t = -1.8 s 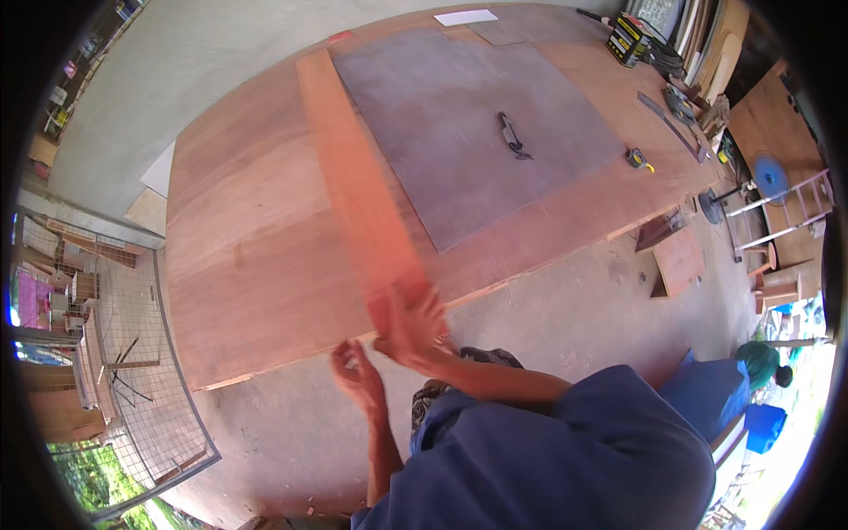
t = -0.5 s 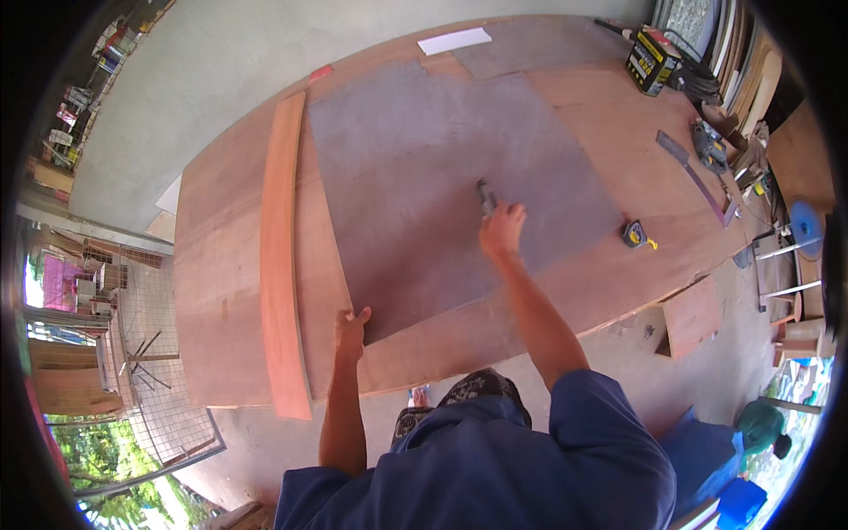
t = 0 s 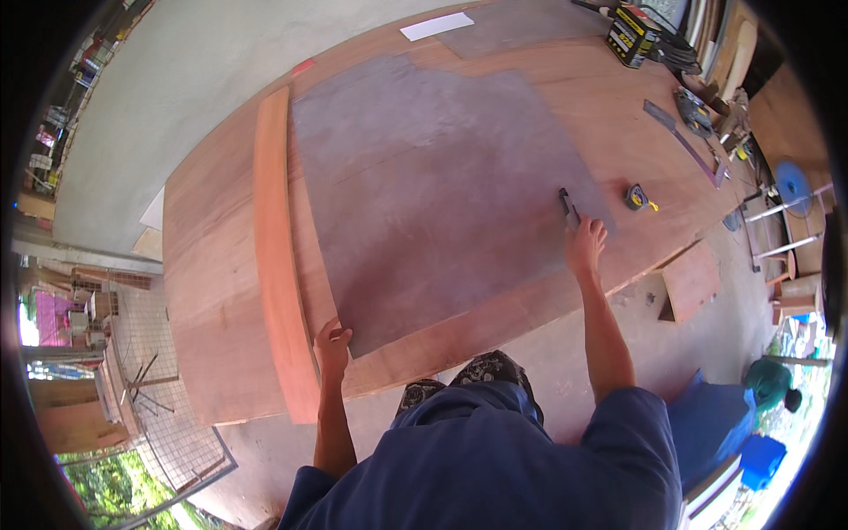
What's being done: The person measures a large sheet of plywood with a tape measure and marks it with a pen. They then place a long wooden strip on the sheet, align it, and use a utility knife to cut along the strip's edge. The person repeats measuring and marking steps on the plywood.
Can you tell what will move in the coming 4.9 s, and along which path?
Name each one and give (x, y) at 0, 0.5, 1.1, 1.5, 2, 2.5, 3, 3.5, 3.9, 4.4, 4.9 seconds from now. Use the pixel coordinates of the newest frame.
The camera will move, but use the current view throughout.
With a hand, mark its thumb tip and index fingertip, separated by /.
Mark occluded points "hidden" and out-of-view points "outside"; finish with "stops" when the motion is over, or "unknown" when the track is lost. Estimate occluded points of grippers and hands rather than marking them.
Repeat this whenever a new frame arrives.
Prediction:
yellow and black tape measure: (636, 197) (634, 191) (444, 484) outside outside outside outside outside outside stops
left hand: (350, 332)/(341, 317) (366, 410)/(357, 412) (449, 459)/(448, 455) outside outside outside outside stops
right hand: (565, 231)/(582, 214) (622, 191)/(641, 176) (459, 466)/(414, 454) (459, 510)/(449, 517) (336, 502)/(331, 503) outside outside outside outside outside outside

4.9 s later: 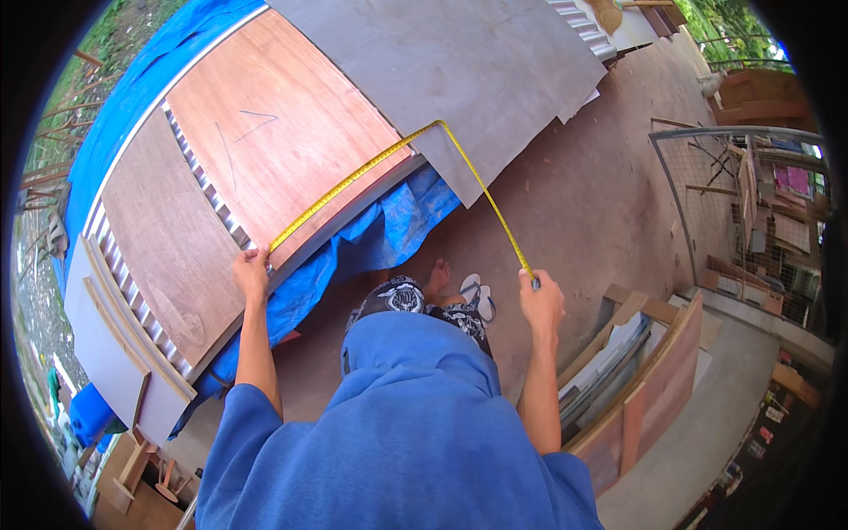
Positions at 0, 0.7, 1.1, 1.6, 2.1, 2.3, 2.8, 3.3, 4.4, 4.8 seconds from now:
yellow and black tape measure: (534, 281) (528, 287) (526, 288) (523, 278) (518, 272) (517, 277) (520, 281) (520, 281) (524, 285) (524, 287)
right hand: (525, 272)/(534, 276) (519, 278)/(528, 281) (516, 281)/(524, 282) (518, 275)/(526, 273) (510, 269)/(519, 266) (509, 271)/(518, 269) (512, 276)/(520, 273) (512, 277)/(521, 274) (514, 279)/(525, 279) (514, 280)/(524, 281)

